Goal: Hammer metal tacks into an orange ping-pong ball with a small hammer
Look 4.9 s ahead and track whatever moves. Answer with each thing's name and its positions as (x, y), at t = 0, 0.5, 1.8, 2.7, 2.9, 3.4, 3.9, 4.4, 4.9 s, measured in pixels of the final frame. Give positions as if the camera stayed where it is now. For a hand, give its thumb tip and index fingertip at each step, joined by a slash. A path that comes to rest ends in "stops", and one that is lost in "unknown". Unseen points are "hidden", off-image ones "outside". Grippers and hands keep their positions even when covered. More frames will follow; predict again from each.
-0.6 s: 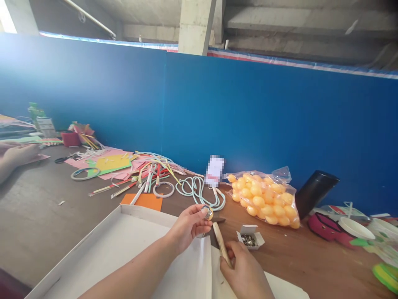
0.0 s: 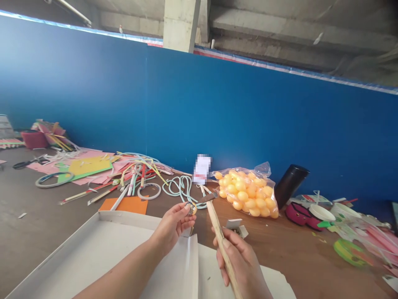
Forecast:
right hand: (223, 235)/(214, 234) (224, 237)/(217, 230) (217, 239)/(209, 226) (224, 236)/(214, 228) (223, 237)/(213, 227) (219, 239)/(210, 227) stops

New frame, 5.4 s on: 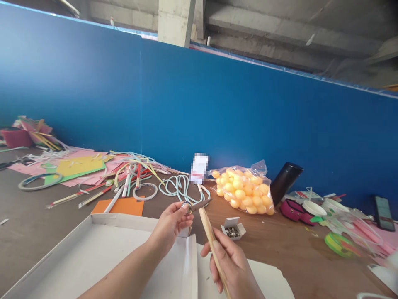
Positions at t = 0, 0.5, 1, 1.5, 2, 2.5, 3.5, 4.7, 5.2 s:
small hammer with wooden handle: (213, 243) (212, 242) (217, 241) (215, 241) (215, 241) (214, 241) (215, 242) (217, 244) (214, 251)
right hand: (215, 238)/(205, 227) (215, 237)/(206, 228) (219, 237)/(209, 228) (217, 238)/(208, 226) (217, 237)/(208, 226) (218, 237)/(209, 226) (218, 237)/(209, 226) (216, 234)/(209, 228) (209, 244)/(207, 233)

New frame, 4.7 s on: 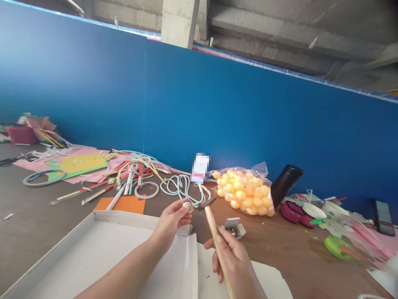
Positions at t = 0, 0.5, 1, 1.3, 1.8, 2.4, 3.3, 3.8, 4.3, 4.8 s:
orange ping-pong ball studded with tacks: (188, 207) (188, 207) (191, 210) (192, 211) (194, 214) (196, 216) (202, 221) stops
small hammer with wooden handle: (218, 243) (214, 250) (213, 255) stops
left hand: (189, 204)/(190, 200) (189, 204)/(190, 201) (191, 207)/(192, 203) (193, 208)/(193, 204) (197, 211)/(197, 207) (199, 214)/(198, 209) (204, 218)/(206, 214) stops
right hand: (216, 234)/(209, 227) (208, 243)/(207, 232) (215, 241)/(212, 231) (240, 223)/(235, 219) (233, 229)/(231, 232) (235, 229)/(232, 234) (221, 228)/(222, 236) (220, 228)/(221, 225) (219, 233)/(219, 229) (220, 233)/(219, 228)

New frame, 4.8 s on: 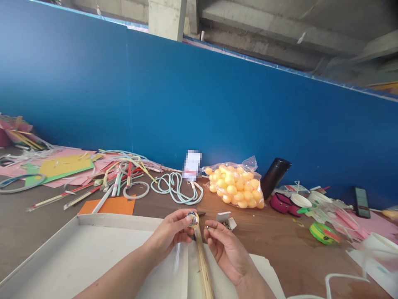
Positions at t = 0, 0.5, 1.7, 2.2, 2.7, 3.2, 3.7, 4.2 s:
orange ping-pong ball studded with tacks: (193, 219) (193, 219) (168, 197) (164, 193) (168, 196) (173, 197) (189, 211) (188, 210)
small metal tack: (208, 228) (208, 227) hidden hidden hidden hidden hidden (206, 216)
left hand: (191, 217)/(196, 212) (192, 216)/(196, 212) (169, 196)/(170, 194) (165, 192)/(166, 188) (172, 194)/(171, 190) (177, 196)/(175, 192) (189, 209)/(192, 205) (185, 208)/(191, 204)
right hand: (210, 229)/(210, 224) (211, 226)/(211, 224) (199, 236)/(195, 239) (176, 267)/(165, 245) (179, 258)/(170, 256) (189, 246)/(183, 254) (200, 223)/(198, 225) (210, 216)/(208, 213)

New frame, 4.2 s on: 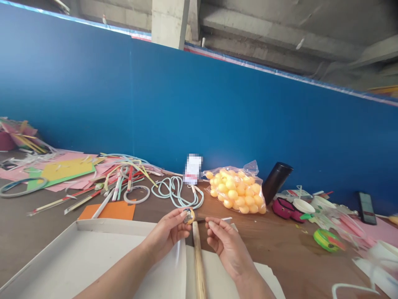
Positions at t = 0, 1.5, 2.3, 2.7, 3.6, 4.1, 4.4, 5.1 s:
orange ping-pong ball studded with tacks: (188, 216) (192, 219) (194, 223) (193, 222) (193, 225) stops
small metal tack: (206, 222) (202, 224) (198, 224) stops
left hand: (186, 214)/(191, 209) (188, 217)/(193, 215) (192, 218)/(196, 221) (192, 219)/(195, 221) stops
right hand: (211, 222)/(208, 219) (206, 222)/(206, 229) (202, 224)/(200, 226) (201, 225)/(200, 226) (201, 225)/(200, 226) (201, 226)/(200, 227) stops

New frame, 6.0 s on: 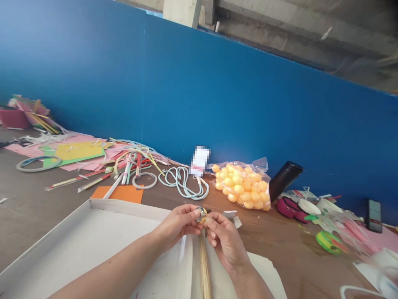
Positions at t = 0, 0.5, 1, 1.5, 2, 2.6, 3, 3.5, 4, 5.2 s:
orange ping-pong ball studded with tacks: (201, 215) (202, 215) (202, 214) (202, 214) (202, 215) (201, 216) (201, 215) (194, 203) (188, 197) (186, 197)
small hammer with wooden handle: (204, 252) (204, 252) (204, 252) (204, 252) (204, 252) (204, 252) (204, 252) (202, 242) (216, 228) (210, 223)
left hand: (200, 211)/(203, 214) (200, 211)/(203, 213) (201, 212)/(205, 211) (200, 212)/(204, 211) (200, 212)/(203, 213) (201, 213)/(204, 214) (201, 213)/(204, 212) (192, 201)/(194, 200) (186, 195)/(188, 194) (188, 194)/(185, 194)
right hand: (208, 217)/(208, 221) (209, 218)/(210, 221) (209, 219)/(209, 221) (210, 217)/(210, 222) (209, 219)/(209, 222) (208, 219)/(210, 222) (207, 216)/(209, 221) (203, 249)/(202, 234) (211, 228)/(209, 218) (210, 233)/(209, 212)

